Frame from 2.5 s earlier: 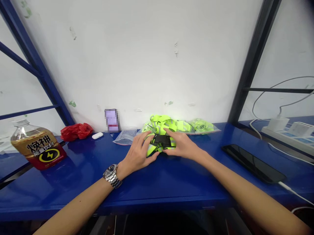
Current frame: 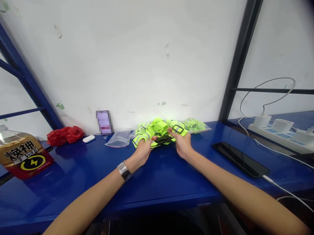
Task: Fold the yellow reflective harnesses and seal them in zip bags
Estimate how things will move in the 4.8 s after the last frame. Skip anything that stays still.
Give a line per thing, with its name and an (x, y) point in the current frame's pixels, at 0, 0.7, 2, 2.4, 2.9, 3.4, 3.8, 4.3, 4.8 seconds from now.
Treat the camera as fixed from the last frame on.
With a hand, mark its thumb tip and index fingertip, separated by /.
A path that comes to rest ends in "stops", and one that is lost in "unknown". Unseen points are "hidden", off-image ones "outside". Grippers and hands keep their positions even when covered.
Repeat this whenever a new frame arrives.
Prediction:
yellow reflective harness: (161, 133) (157, 138) (153, 137) (154, 138) (154, 138) (155, 137) (155, 136) (161, 142) (158, 153)
left hand: (156, 140)/(157, 138) (152, 157)/(155, 157) (160, 151)/(161, 143) (162, 153)/(163, 144) (160, 154)/(162, 149) (156, 151)/(159, 147) (156, 152)/(158, 148) (157, 159)/(154, 154) (177, 147)/(175, 146)
right hand: (169, 131)/(170, 128) (168, 156)/(163, 158) (167, 150)/(163, 151) (162, 160)/(164, 161) (158, 170)/(154, 158) (159, 157)/(164, 158) (156, 166)/(148, 150) (160, 163)/(152, 151) (167, 167)/(155, 160)

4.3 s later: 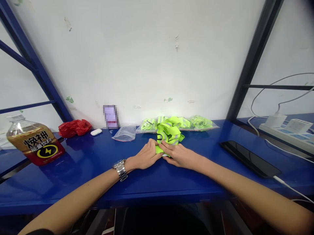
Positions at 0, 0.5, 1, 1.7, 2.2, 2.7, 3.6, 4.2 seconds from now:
yellow reflective harness: (167, 137) (164, 148) (160, 151) (158, 149) (156, 146) (158, 142) (160, 140) (160, 143)
left hand: (162, 154)/(160, 148) (183, 142)/(181, 142) (164, 143)/(164, 142) (162, 144)/(165, 142) (161, 141)/(165, 139) (164, 166)/(165, 149) (160, 155)/(161, 149) (159, 142)/(156, 148)
right hand: (166, 158)/(158, 146) (173, 162)/(161, 155) (172, 164)/(162, 154) (168, 161)/(161, 152) (162, 149)/(159, 149) (162, 147)/(159, 151) (169, 156)/(167, 150) (167, 143)/(172, 149)

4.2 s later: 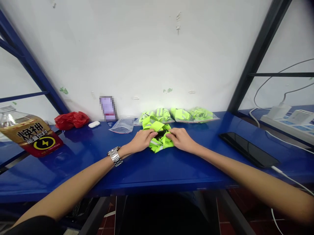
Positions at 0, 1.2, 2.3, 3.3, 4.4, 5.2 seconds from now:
left hand: (157, 134)/(153, 140) (151, 149)/(151, 137) (156, 153)/(155, 142) (159, 141)/(156, 136) (159, 130)/(151, 140) (155, 128)/(153, 129)
right hand: (165, 134)/(170, 141) (162, 145)/(156, 134) (162, 145)/(160, 137) (166, 136)/(162, 134) (162, 137)/(170, 143) (161, 133)/(155, 133)

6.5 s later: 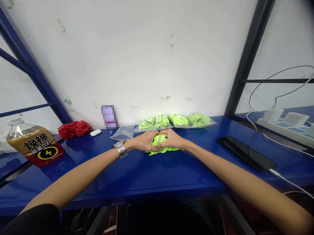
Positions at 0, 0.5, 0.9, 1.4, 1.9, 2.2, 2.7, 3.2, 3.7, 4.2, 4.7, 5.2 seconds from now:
yellow reflective harness: (161, 143) (164, 142) (169, 125) (170, 118) (164, 128) (163, 129) (163, 133) (166, 132) (166, 134) (161, 144) (164, 152) (163, 152)
clear zip bag: (123, 133) (123, 133) (123, 133) (123, 133) (123, 133) (123, 133) (123, 133) (123, 133) (124, 134) (124, 133) (125, 143) (130, 146)
left hand: (161, 151)/(163, 138) (164, 145)/(167, 129) (170, 133)/(168, 122) (175, 132)/(163, 118) (170, 120)/(168, 120) (166, 122)/(164, 121) (166, 125)/(161, 123) (154, 120)/(161, 121) (122, 138)/(121, 139) (138, 133)/(134, 138) (145, 158)/(143, 150) (149, 157)/(154, 141)
right hand: (159, 146)/(158, 142) (161, 139)/(159, 131) (167, 124)/(175, 122) (169, 119)/(179, 121) (164, 127)/(172, 126) (162, 126)/(168, 128) (161, 129)/(157, 126) (163, 133)/(160, 127) (162, 132)/(162, 135) (157, 140)/(154, 142) (156, 146)/(154, 148) (153, 148)/(155, 150)

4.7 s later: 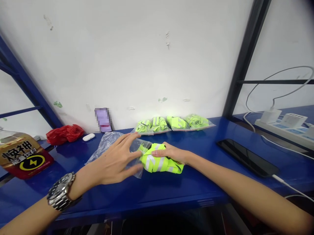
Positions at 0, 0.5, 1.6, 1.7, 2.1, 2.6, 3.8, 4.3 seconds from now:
yellow reflective harness: (161, 160) (160, 160) (160, 159) (160, 159) (162, 154) (151, 156) (145, 151) (151, 140)
clear zip bag: (118, 151) (124, 155) (134, 149) (136, 149) (140, 148) (141, 154) (148, 152) (151, 139)
left hand: (140, 167)/(138, 158) (146, 165)/(151, 147) (150, 158)/(161, 144) (150, 158)/(164, 145) (154, 159)/(162, 144) (156, 162)/(164, 145) (168, 156)/(176, 142) (156, 131)/(154, 128)
right hand: (152, 154)/(150, 155) (149, 156)/(152, 158) (150, 153)/(152, 152) (152, 151)/(153, 151) (167, 162)/(156, 150) (157, 153)/(157, 150) unknown

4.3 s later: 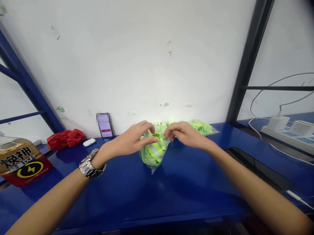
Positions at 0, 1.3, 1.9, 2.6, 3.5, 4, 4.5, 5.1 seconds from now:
yellow reflective harness: (154, 149) (155, 155) (158, 153) (158, 155) (159, 156) (158, 157) stops
clear zip bag: (154, 150) (155, 153) (158, 151) (158, 153) (159, 154) (158, 155) stops
left hand: (159, 140)/(156, 136) (140, 138)/(139, 138) (141, 134)/(138, 136) (136, 136)/(142, 135) (140, 141)/(139, 142) (145, 142)/(145, 143) (145, 143)/(145, 144) (150, 144)/(149, 146)
right hand: (173, 134)/(168, 140) (171, 133)/(172, 137) (175, 133)/(174, 132) (175, 137)/(173, 129) (178, 138)/(172, 135) (169, 140)/(171, 142) (168, 141)/(169, 143) (165, 142)/(167, 145)

